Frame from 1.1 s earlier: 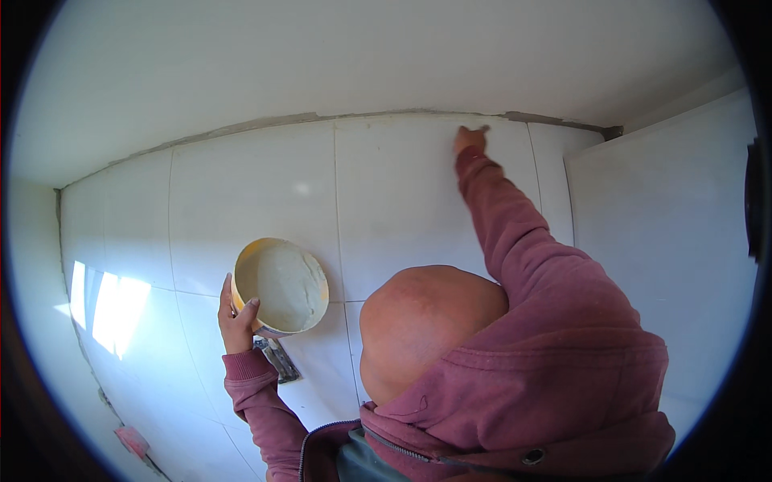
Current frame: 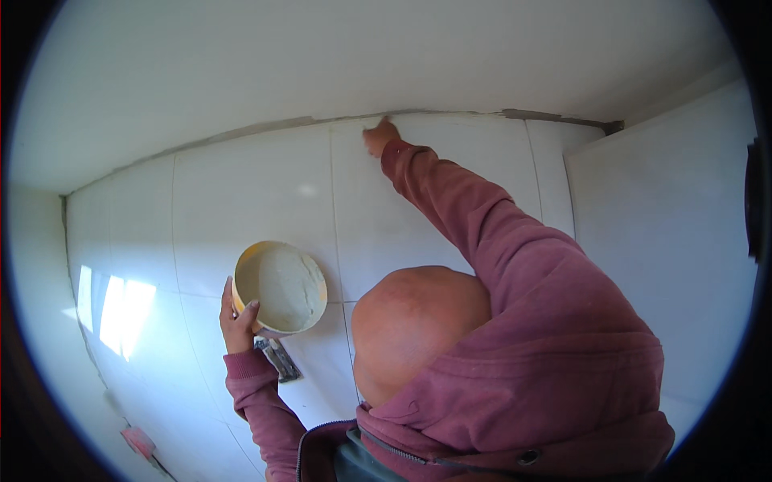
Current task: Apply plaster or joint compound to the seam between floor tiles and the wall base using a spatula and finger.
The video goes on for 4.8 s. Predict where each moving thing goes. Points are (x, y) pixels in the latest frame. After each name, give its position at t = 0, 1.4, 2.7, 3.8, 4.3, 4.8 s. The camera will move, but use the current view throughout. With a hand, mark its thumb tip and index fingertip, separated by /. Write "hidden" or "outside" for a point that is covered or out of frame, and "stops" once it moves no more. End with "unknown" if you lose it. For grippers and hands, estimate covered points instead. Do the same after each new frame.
left hand: (254, 305)/(233, 277) (244, 284)/(231, 260) unknown
right hand: (369, 134)/(378, 123) (522, 142)/(534, 131) (542, 137)/(552, 129) (524, 139)/(531, 128) (544, 137)/(555, 129) (519, 137)/(534, 130)

